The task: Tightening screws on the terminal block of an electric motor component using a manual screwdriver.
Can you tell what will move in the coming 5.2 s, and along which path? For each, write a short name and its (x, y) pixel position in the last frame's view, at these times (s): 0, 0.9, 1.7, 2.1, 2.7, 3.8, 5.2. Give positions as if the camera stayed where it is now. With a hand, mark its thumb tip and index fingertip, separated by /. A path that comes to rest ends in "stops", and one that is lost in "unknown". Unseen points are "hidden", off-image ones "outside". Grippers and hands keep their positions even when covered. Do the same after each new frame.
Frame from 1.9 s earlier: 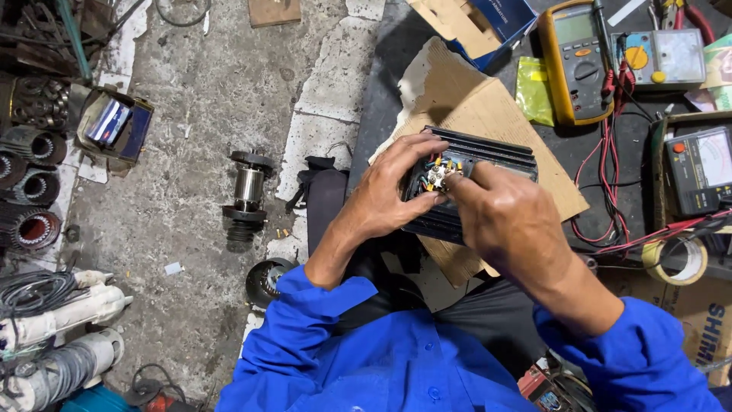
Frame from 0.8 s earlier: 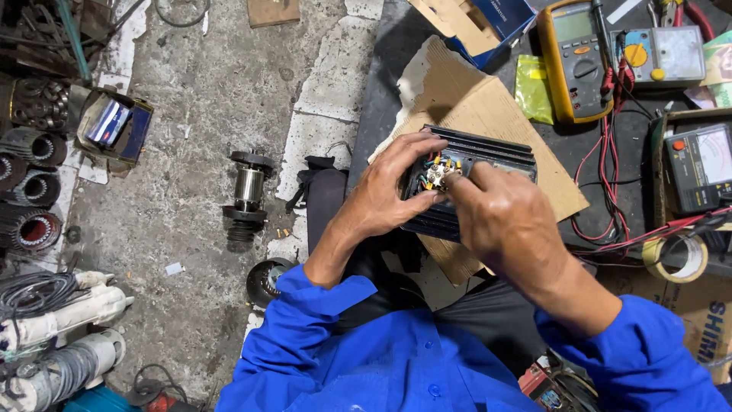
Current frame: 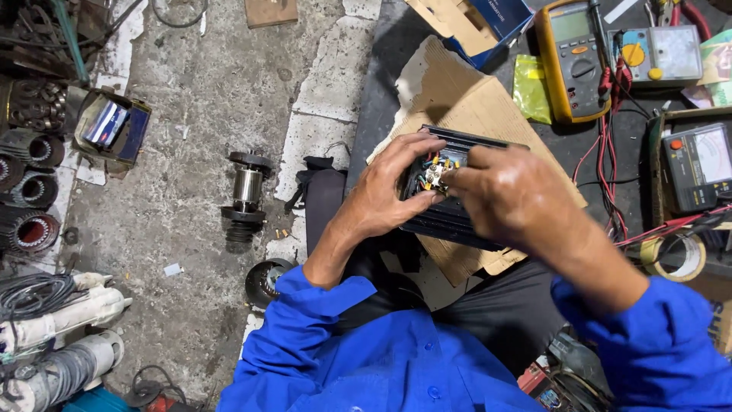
metal L-shaped socket wrench: hidden (539, 104) (537, 110) (542, 113) (551, 116) (540, 113) (551, 132)
right hand: (456, 184)/(453, 189) (476, 174)/(451, 173) (472, 175)/(448, 180) (457, 191)/(447, 182) (486, 174)/(448, 172) (469, 173)/(445, 180) (461, 178)/(450, 178)

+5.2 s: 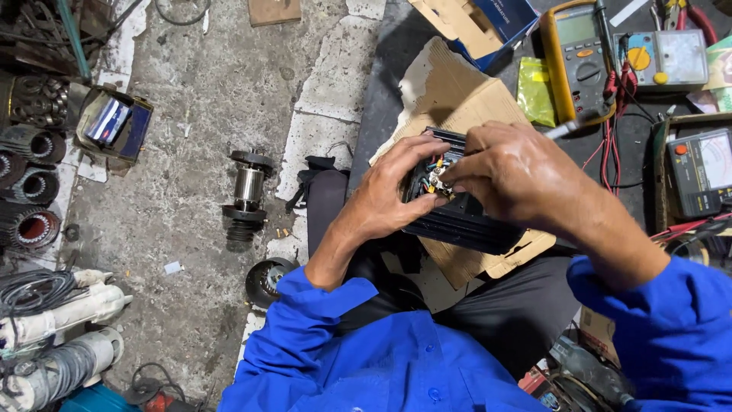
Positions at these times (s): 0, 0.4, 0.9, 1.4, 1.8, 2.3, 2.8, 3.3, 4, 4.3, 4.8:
metal L-shaped socket wrench: (555, 134) (565, 222) (574, 147) (536, 110) (554, 142) (576, 122) (548, 129) (578, 183) (548, 122) (532, 99) (538, 109)
left hand: (438, 204)/(444, 149) (441, 204)/(445, 151) (442, 205)/(447, 151) (439, 204)/(444, 150) (440, 204)/(445, 149) (422, 205)/(415, 197) (429, 207)/(427, 199) (428, 202)/(428, 196) (431, 198)/(429, 191) (433, 192)/(431, 185) (433, 191)/(430, 182)
right hand: (465, 179)/(453, 179) (463, 193)/(459, 183) (477, 184)/(462, 179) (483, 176)/(455, 176) (475, 182)/(455, 179) (483, 162)/(473, 158) (464, 179)/(449, 175) (460, 171)/(445, 175) (459, 149)/(445, 164) (474, 158)/(450, 162) (470, 160)/(449, 155)

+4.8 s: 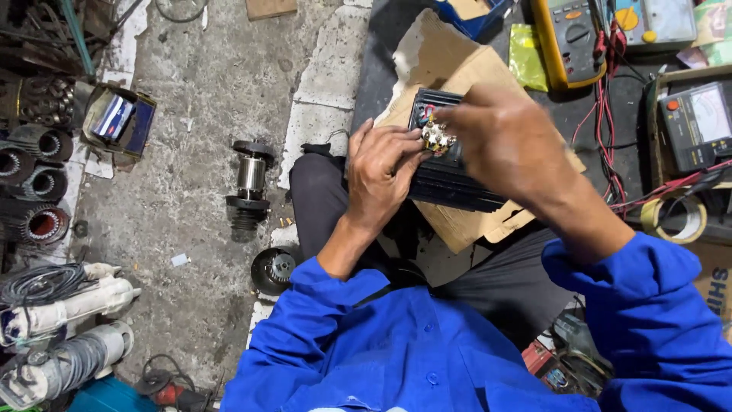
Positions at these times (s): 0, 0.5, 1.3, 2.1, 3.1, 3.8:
right hand: (461, 117)/(440, 115) (456, 127)/(442, 130) (458, 130)/(438, 130) (458, 120)/(437, 132) (456, 148)/(441, 143) (469, 128)/(434, 134)

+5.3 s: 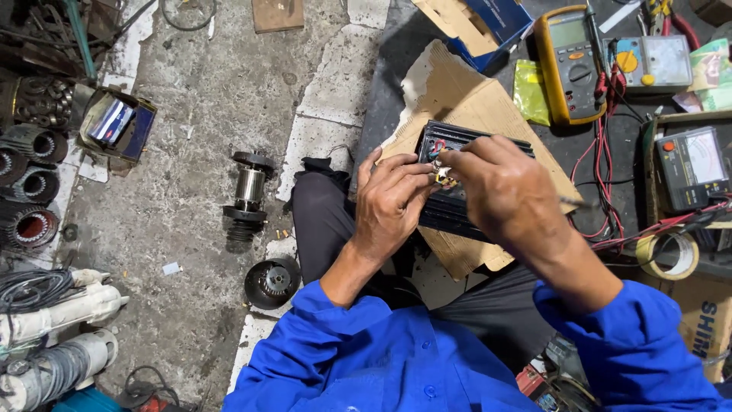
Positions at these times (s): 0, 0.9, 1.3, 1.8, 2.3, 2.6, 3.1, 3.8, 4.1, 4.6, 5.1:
metal L-shaped socket wrench: (566, 201) (536, 109) (546, 123) (559, 140) (549, 128) (543, 121) (532, 109) (548, 219) (542, 177) (533, 106) (546, 127)
right hand: (449, 164)/(446, 162) (447, 163)/(451, 165) (442, 173)/(450, 175) (449, 162)/(451, 161) (448, 166)/(456, 172) (457, 157)/(455, 150) (462, 162)/(439, 167) (442, 168)/(449, 172) (464, 152)/(466, 148) (446, 161)/(445, 161) (443, 169)/(451, 167)

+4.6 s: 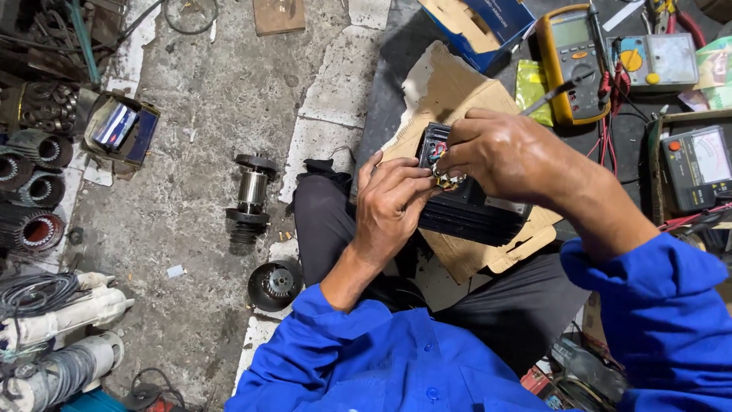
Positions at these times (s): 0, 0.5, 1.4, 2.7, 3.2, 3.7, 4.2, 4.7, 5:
metal L-shaped socket wrench: (534, 106) (547, 128) (579, 196) (558, 175) (556, 187) (556, 193) (554, 198) (552, 207) (550, 214)
right hand: (448, 161)/(446, 162) (444, 170)/(452, 168) (469, 156)/(465, 151) (451, 167)/(454, 170) (448, 167)/(452, 172) (449, 167)/(452, 172) (451, 166)/(454, 172) stops

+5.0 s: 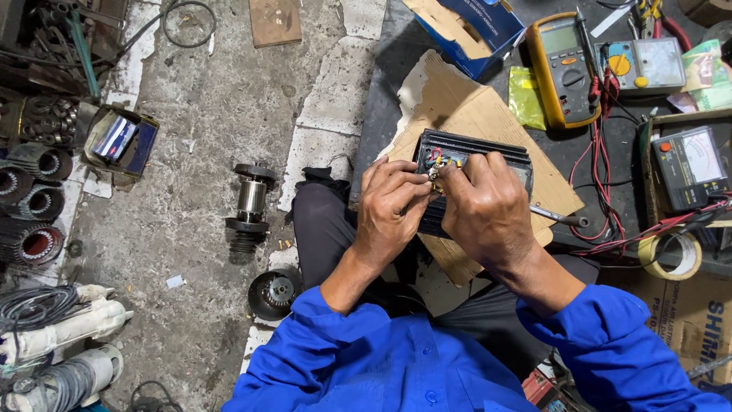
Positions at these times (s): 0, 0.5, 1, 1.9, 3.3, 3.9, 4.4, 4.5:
metal L-shaped socket wrench: (540, 212) (539, 222) (538, 227) (538, 226) (555, 161) (556, 200) (554, 215) (553, 218)

